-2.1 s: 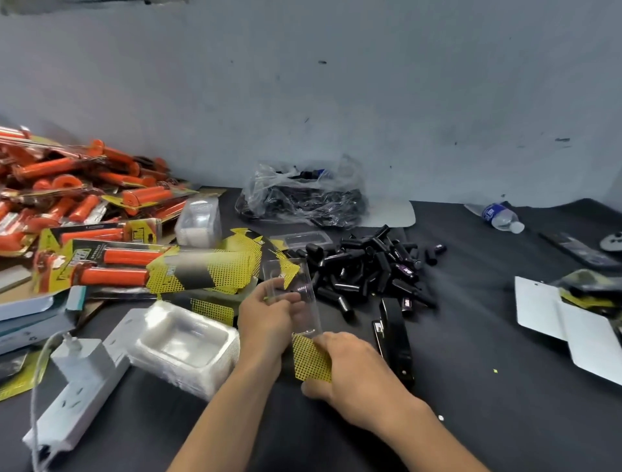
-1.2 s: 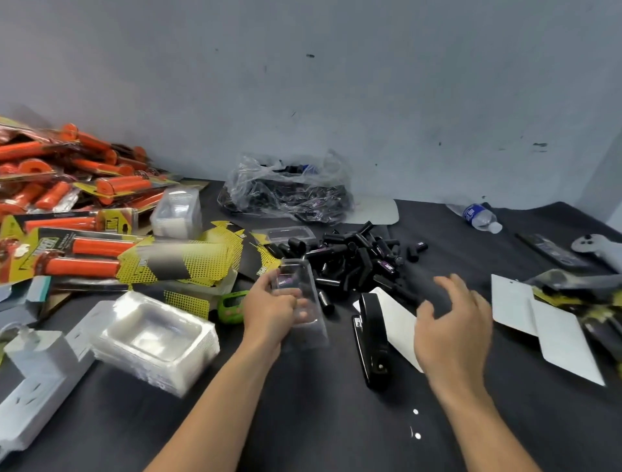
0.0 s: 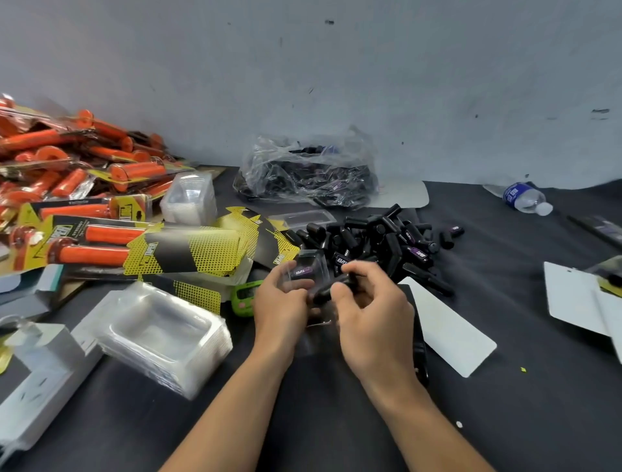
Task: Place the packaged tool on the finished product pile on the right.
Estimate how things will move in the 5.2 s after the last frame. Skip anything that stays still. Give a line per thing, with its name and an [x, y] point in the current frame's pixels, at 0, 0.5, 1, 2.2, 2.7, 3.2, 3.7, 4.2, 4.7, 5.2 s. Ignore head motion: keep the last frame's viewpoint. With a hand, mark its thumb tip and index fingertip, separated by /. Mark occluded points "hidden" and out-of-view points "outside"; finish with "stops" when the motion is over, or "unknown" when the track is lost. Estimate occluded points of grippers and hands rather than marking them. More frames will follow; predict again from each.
yellow and black card with white back: [445, 326] [445, 326] [445, 326] [433, 324] [473, 255] [319, 332] [321, 336] [330, 353] [330, 354] [335, 355]
clear plastic blister shell: [311, 292] [320, 310] [314, 308] [326, 298] [323, 291] [296, 267] [294, 264] [323, 270] [324, 275] [326, 274]
black angled spark plug cap: [332, 287] [329, 283] [333, 289] [322, 283] [319, 276] [292, 253] [291, 255] [324, 264] [323, 271] [327, 272]
left hand: [301, 298]/[297, 261] [323, 279]/[340, 276] [317, 275]/[333, 286] [320, 309]/[323, 273] [315, 293]/[316, 262] [302, 272]/[293, 251] [292, 278]/[282, 247] [313, 279]/[313, 267] [294, 271]/[304, 273] [304, 299]/[306, 281]
right hand: [338, 286]/[338, 270] [325, 279]/[330, 274] [316, 293]/[321, 262] [456, 287]/[446, 285] [503, 259]/[496, 258] [346, 314]/[342, 322] [349, 320]/[335, 321] [333, 322]/[325, 321] [335, 319]/[327, 327] [340, 318]/[329, 327]

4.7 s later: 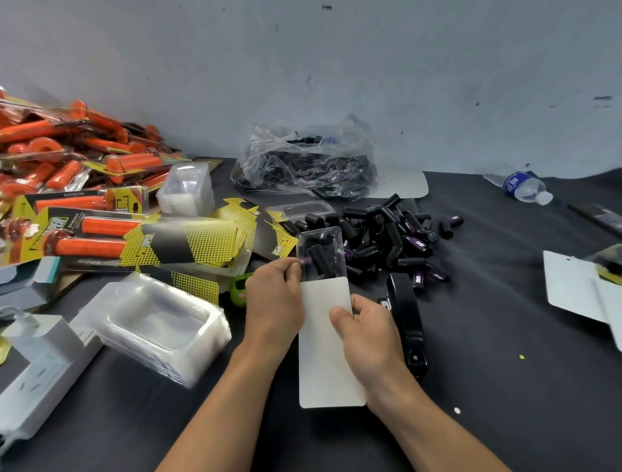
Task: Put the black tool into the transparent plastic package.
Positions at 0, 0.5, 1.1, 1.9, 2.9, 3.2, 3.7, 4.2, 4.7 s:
yellow and black card with white back: [328, 343] [334, 343] [334, 344] [343, 329] [329, 341] [334, 332] [317, 312] [314, 302] [305, 300]
clear plastic blister shell: [323, 265] [324, 264] [326, 266] [338, 262] [323, 262] [332, 255] [304, 241] hidden hidden
black angled spark plug cap: [322, 261] [325, 261] [323, 263] [334, 255] [322, 259] [327, 255] hidden hidden hidden
left hand: [292, 261]/[303, 263] [303, 289]/[304, 271] [301, 290]/[305, 262] [326, 299]/[317, 256] [304, 282]/[308, 283] [316, 276]/[315, 282] [296, 252]/[291, 284] [301, 267]/[298, 248] [282, 255]/[281, 260]
right hand: [334, 308]/[325, 316] [339, 308]/[327, 316] [326, 320]/[329, 319] [338, 302]/[328, 299] [332, 311]/[324, 314] [332, 301]/[334, 319] [317, 332]/[308, 318] [319, 316]/[323, 334] [312, 321]/[315, 336]

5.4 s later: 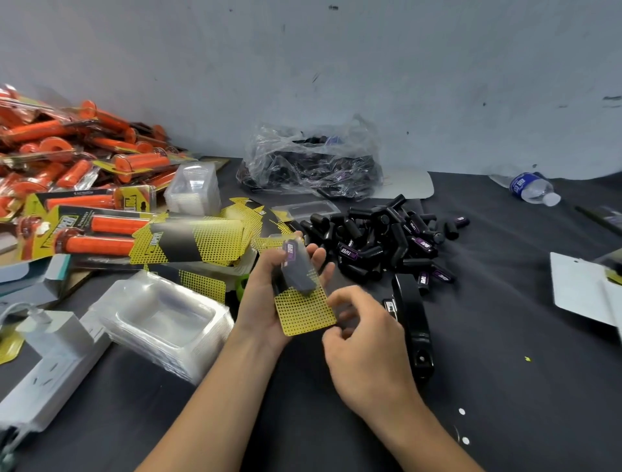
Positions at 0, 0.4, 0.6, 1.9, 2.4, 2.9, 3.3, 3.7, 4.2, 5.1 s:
yellow and black card with white back: [295, 284] [300, 285] [312, 286] [321, 290] [317, 286] [305, 274] [302, 267] [302, 261] [302, 260] [317, 260]
clear plastic blister shell: [295, 280] [300, 281] [312, 283] [321, 286] [316, 282] [305, 271] [302, 264] [301, 258] [301, 257] [317, 258]
black angled spark plug cap: [297, 268] [301, 270] [310, 274] [314, 286] [309, 277] [300, 269] [298, 265] [295, 259] [293, 259] [312, 260]
black stapler: [412, 324] [412, 324] [412, 324] [412, 324] [412, 324] [384, 314] [368, 330] [352, 335] stops
left hand: [298, 253]/[309, 243] [303, 261]/[328, 227] [304, 274]/[319, 227] [310, 258]/[319, 257] [305, 258]/[315, 261] [297, 250]/[303, 247] [289, 247]/[304, 243] [284, 241]/[300, 231] [282, 242]/[297, 235] [306, 244]/[320, 234]
right hand: [331, 329]/[320, 306] [318, 320]/[311, 317] [329, 326]/[324, 318] [330, 339]/[324, 323] [419, 254]/[414, 264] [356, 303]/[378, 293] [348, 352]/[348, 313] [331, 364]/[334, 311] [325, 359]/[335, 300] [331, 352]/[335, 296]

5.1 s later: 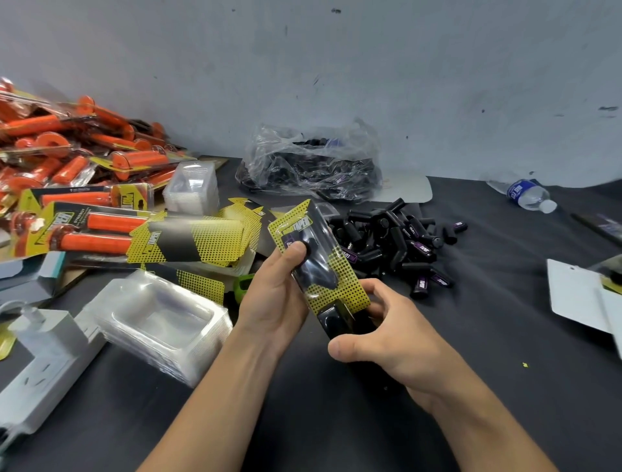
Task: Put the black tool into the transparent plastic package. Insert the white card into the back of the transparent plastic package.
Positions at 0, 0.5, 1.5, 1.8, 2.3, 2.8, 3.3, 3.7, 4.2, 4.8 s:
yellow and black card with white back: [318, 263] [322, 264] [323, 272] [321, 284] [323, 283] [316, 296] [331, 278] [332, 294] [323, 286] [371, 255]
clear plastic blister shell: [318, 261] [322, 262] [324, 270] [323, 281] [328, 280] [319, 293] [333, 276] [339, 291] [330, 283] [393, 247]
black angled spark plug cap: [313, 263] [318, 265] [318, 272] [316, 278] [321, 278] [308, 292] [324, 274] [330, 294] [325, 276] [388, 238]
black stapler: [358, 339] [361, 340] [372, 345] [415, 330] [420, 321] stops
left hand: [307, 246]/[321, 236] [312, 246]/[325, 237] [316, 252]/[324, 244] [312, 255]/[321, 253] [319, 258]/[329, 254] [289, 248]/[300, 250] [298, 265]/[306, 255] [313, 265]/[321, 251] [308, 263]/[312, 250] [342, 267]/[352, 262]
right hand: [331, 355]/[336, 299] [330, 350]/[338, 297] [338, 335]/[340, 310] [393, 291]/[403, 301] [338, 313]/[325, 310] [336, 328]/[326, 324] [345, 305]/[334, 300] [357, 321]/[335, 304] [342, 334]/[321, 308] [381, 296]/[367, 278]

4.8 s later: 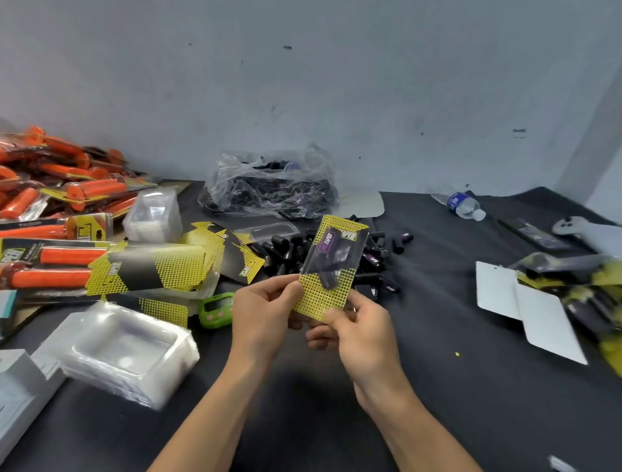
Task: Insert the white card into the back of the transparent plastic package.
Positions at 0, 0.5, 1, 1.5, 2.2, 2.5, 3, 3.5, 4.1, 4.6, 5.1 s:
yellow and black card with white back: [330, 269] [533, 294] [535, 309] stops
clear plastic blister shell: [331, 266] [614, 295] outside hidden hidden hidden hidden hidden hidden hidden hidden
black angled spark plug cap: [328, 258] [468, 281] outside hidden hidden hidden hidden hidden hidden hidden hidden
yellow and black card with white back: [148, 270] [148, 270] [148, 270] [148, 270] [124, 263] [198, 249] [274, 338] [283, 349] stops
clear plastic blister shell: hidden hidden hidden hidden hidden [143, 341] [105, 272] [293, 271] [276, 308] [267, 305] [279, 318]
black angled spark plug cap: hidden hidden hidden hidden hidden hidden hidden hidden hidden [310, 241] [287, 319]
left hand: [297, 284]/[305, 279] [541, 351]/[533, 303] [442, 307]/[476, 300] [239, 269]/[251, 261] [137, 306]/[70, 267] [98, 327]/[79, 253] [115, 293]/[81, 240] [269, 293]/[276, 282] [286, 324]/[281, 288] [237, 281]/[277, 285] [252, 283]/[292, 291]
right hand: [331, 307]/[318, 293] [561, 312]/[557, 308] [453, 321]/[432, 301] [255, 289]/[244, 274] [178, 273]/[162, 272] [259, 274]/[237, 257] [295, 365]/[294, 349] [309, 295]/[298, 285] [328, 276]/[312, 250] [312, 249]/[305, 228] [295, 306]/[291, 289]

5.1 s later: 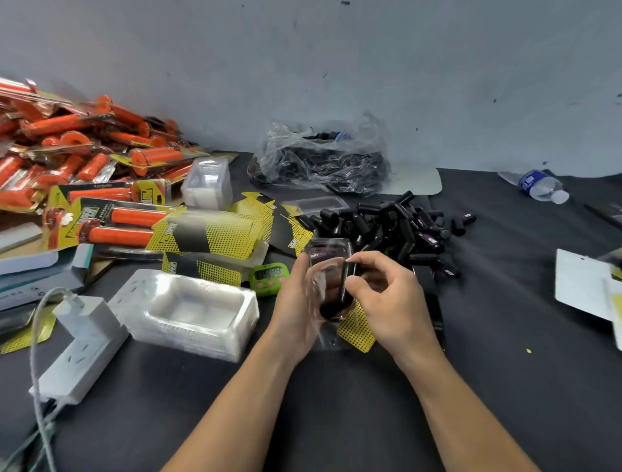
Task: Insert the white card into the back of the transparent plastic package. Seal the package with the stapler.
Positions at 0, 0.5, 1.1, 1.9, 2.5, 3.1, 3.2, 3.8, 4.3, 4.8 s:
yellow and black card with white back: [350, 326] [350, 326] [350, 326] [350, 326] [340, 317] [346, 298] [356, 300] [325, 323] [331, 320] [334, 319]
clear plastic blister shell: [329, 290] [334, 297] [331, 283] [351, 300] [304, 280] [292, 272] [293, 269] [295, 257] [293, 248] [295, 247]
black angled spark plug cap: [339, 292] [337, 292] [334, 283] [359, 281] [299, 264] [284, 263] [285, 262] [294, 252] stops
left hand: [304, 253]/[344, 264] [333, 265]/[355, 274] [337, 302]/[347, 261] [355, 320]/[367, 264] [312, 292]/[298, 243] [299, 289]/[292, 245] [301, 288]/[293, 243] [290, 260]/[312, 249] [312, 262]/[307, 237] [317, 272]/[311, 238]
right hand: [349, 279]/[346, 261] [345, 283]/[344, 255] [348, 283]/[367, 242] [358, 279]/[359, 268] [329, 331]/[332, 305] [372, 304]/[359, 299] [384, 299]/[370, 287] [329, 313]/[326, 338] [353, 304]/[373, 322] [354, 308]/[373, 323]

